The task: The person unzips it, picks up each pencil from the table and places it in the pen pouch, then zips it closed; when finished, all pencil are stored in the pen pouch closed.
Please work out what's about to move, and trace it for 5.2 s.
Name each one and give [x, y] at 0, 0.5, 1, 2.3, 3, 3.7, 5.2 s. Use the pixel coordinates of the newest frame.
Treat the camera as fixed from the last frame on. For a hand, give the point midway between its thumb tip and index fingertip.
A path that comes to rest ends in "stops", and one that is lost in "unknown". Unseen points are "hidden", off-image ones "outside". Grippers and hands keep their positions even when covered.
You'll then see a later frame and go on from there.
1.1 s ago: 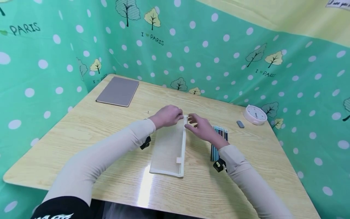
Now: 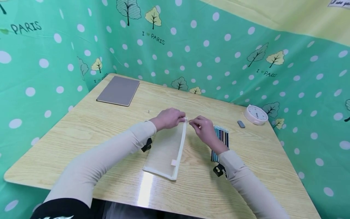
translucent white zipper pen pouch: [166, 149] [168, 144] [167, 139] [178, 126] [182, 123] [178, 126] [179, 124]
left hand: [182, 121] [175, 116] [169, 111] [164, 100] [175, 119] stops
right hand: [188, 124] [184, 135] [183, 147] [194, 139] [181, 140] [203, 133] [227, 138]

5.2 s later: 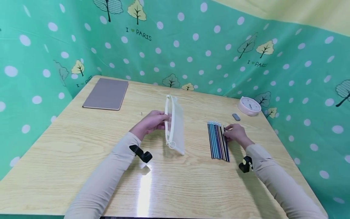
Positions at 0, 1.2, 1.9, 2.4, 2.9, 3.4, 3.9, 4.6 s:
dark blue striped pencil: [226, 144] [200, 105] [199, 102] [202, 105] [205, 109] [207, 112] stops
right hand: [224, 133] [207, 92] [194, 94] [189, 96] [183, 102] [184, 103] stops

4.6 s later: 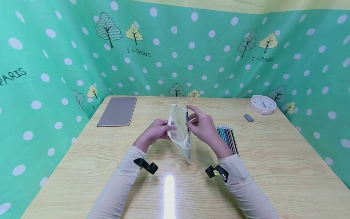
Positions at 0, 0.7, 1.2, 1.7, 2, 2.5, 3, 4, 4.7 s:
dark blue striped pencil: [188, 127] [181, 132] [181, 129] stops
black striped pencil: [235, 142] [235, 142] [235, 142] [235, 142] [235, 142] [233, 148] [237, 151] [208, 124] [200, 119]
right hand: [185, 114] [184, 115] [184, 119] [214, 118] [226, 126] [233, 132] [233, 134] [220, 104] [219, 102]

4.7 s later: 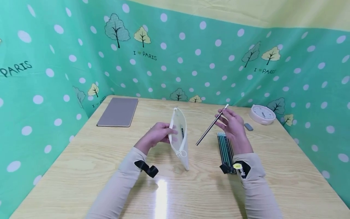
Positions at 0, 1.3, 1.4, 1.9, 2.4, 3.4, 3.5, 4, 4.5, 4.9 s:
black striped pencil: [212, 125] [208, 128] [208, 128] [204, 130] [206, 131] [201, 133] [201, 133] [202, 132] [193, 135] [192, 136]
right hand: [222, 109] [197, 113] [195, 114] [186, 120] [187, 120] [183, 126] stops

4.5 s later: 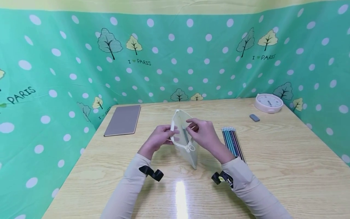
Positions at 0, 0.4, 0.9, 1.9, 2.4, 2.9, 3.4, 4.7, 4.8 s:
yellow striped pencil: [241, 146] [241, 146] [241, 147] [242, 149] [242, 149] [243, 133] [221, 112] [193, 122] [192, 122]
right hand: [185, 126] [185, 125] [201, 116] [236, 136] [236, 139] [242, 117] [227, 95] [194, 108] [192, 109]

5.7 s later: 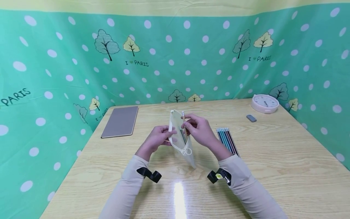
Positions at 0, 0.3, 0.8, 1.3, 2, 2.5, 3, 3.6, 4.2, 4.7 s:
yellow striped pencil: [185, 128] [186, 130] [187, 132] [188, 133] [186, 132] [186, 132] [186, 132] [185, 136] stops
right hand: [181, 120] [182, 122] [183, 125] [183, 127] [182, 127] [182, 128] [182, 128] [183, 126] [187, 122] [213, 123]

